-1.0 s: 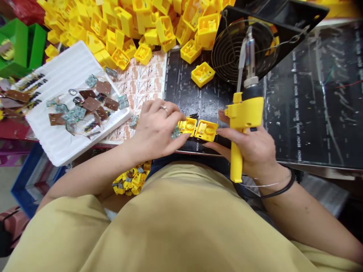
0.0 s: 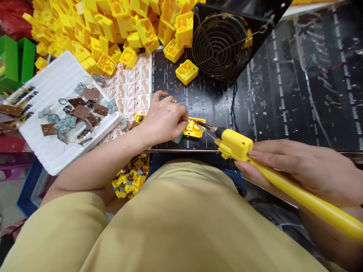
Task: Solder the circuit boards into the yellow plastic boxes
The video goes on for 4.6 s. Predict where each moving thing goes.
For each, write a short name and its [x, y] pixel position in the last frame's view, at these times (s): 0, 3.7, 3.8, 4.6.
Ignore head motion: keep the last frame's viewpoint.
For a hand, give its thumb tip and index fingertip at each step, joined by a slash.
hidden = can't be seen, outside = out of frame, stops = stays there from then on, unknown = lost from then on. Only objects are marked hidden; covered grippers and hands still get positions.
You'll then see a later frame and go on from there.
black fume fan: [227, 39] [227, 39] [227, 39] [312, 54]
left hand: [182, 121]/[182, 125] [193, 12]/outside [195, 21]/[214, 3] [280, 6]/outside

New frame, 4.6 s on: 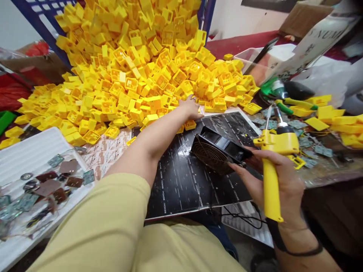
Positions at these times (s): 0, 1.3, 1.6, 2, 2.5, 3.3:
yellow soldering gun: [278, 145] [165, 159] [165, 193] [153, 179] [150, 169] [167, 161]
black fume fan: [218, 151] [177, 142] stops
yellow plastic box: hidden [133, 202] [130, 206] [124, 209] stops
yellow plastic box: hidden [155, 214] [154, 215] [148, 202] [148, 188] [143, 202]
yellow plastic box: hidden [162, 179] [155, 185] [155, 185] [159, 184] [164, 182]
yellow plastic box: hidden [127, 180] [127, 180] [127, 180] [133, 176] [111, 211]
left hand: [203, 116]/[201, 106] [127, 211]/[138, 200] [136, 216]/[134, 190] [126, 211]/[133, 193] [134, 179]/[131, 161] [123, 224]/[128, 189]
right hand: [232, 165]/[251, 147] [164, 185]/[160, 174] [157, 230]/[153, 215] [149, 202]/[141, 197] [147, 199]/[142, 185] [165, 189]/[159, 177]

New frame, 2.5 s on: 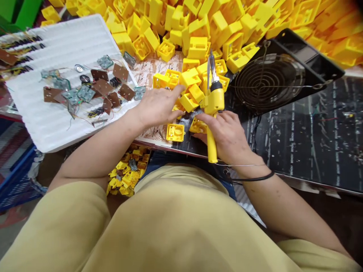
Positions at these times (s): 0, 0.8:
yellow soldering gun: [214, 104] [245, 99]
yellow plastic box: [198, 125] [192, 136]
yellow plastic box: [178, 110] [159, 132]
left hand: [179, 113]/[181, 92] [168, 146]/[176, 119]
right hand: [195, 134]/[196, 119] [219, 132]/[220, 117]

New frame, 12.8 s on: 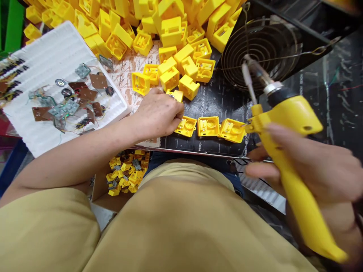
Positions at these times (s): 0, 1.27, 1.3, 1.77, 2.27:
yellow soldering gun: hidden [227, 106] [228, 105] [226, 78] [215, 82]
yellow plastic box: [233, 130] [212, 130] [213, 129] [208, 126] hidden
green circuit board with wired parts: hidden hidden hidden [149, 85] [178, 115]
left hand: [177, 118]/[176, 122] [111, 68]/[105, 61] [111, 64]/[103, 60] [154, 79]/[149, 81] [154, 108]/[157, 107]

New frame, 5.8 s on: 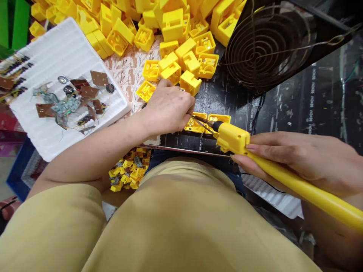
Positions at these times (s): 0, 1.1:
yellow soldering gun: [234, 139] [275, 116]
left hand: [184, 115]/[184, 119] [154, 89]/[157, 90]
right hand: [238, 159]/[243, 158] [237, 149]/[234, 139]

